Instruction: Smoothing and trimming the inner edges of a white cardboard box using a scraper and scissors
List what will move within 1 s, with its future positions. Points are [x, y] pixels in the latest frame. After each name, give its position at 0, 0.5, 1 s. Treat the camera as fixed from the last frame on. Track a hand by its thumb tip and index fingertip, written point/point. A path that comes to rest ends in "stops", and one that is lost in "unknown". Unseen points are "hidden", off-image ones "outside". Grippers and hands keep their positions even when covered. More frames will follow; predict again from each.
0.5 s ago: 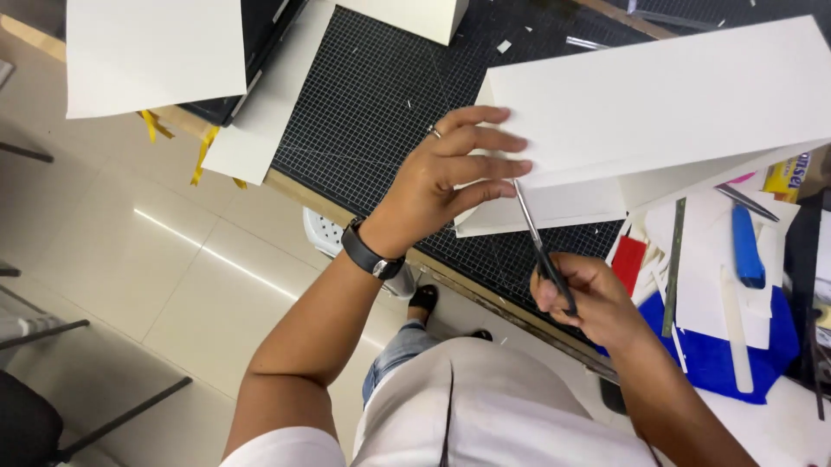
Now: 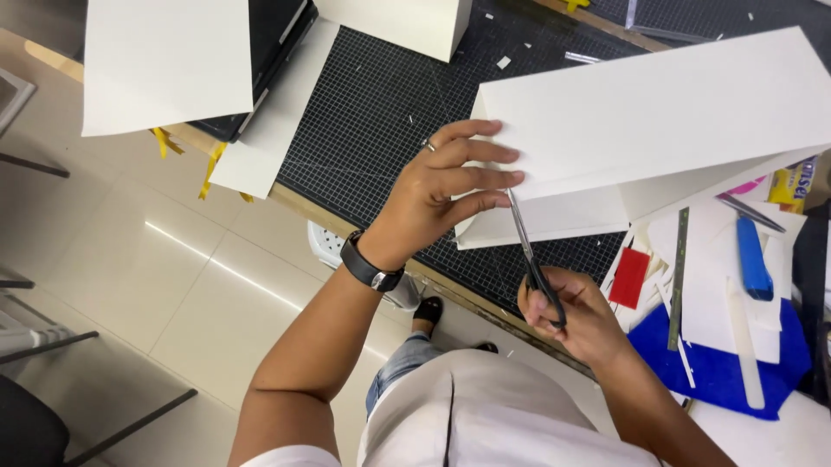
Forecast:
black-handled scissors: [531, 259] [715, 211] [647, 142]
left hand: [508, 203]/[520, 177] [503, 190]/[521, 174] [470, 233]/[450, 176]
right hand: [529, 299]/[540, 314] [640, 246]/[638, 230] [605, 184]/[613, 189]

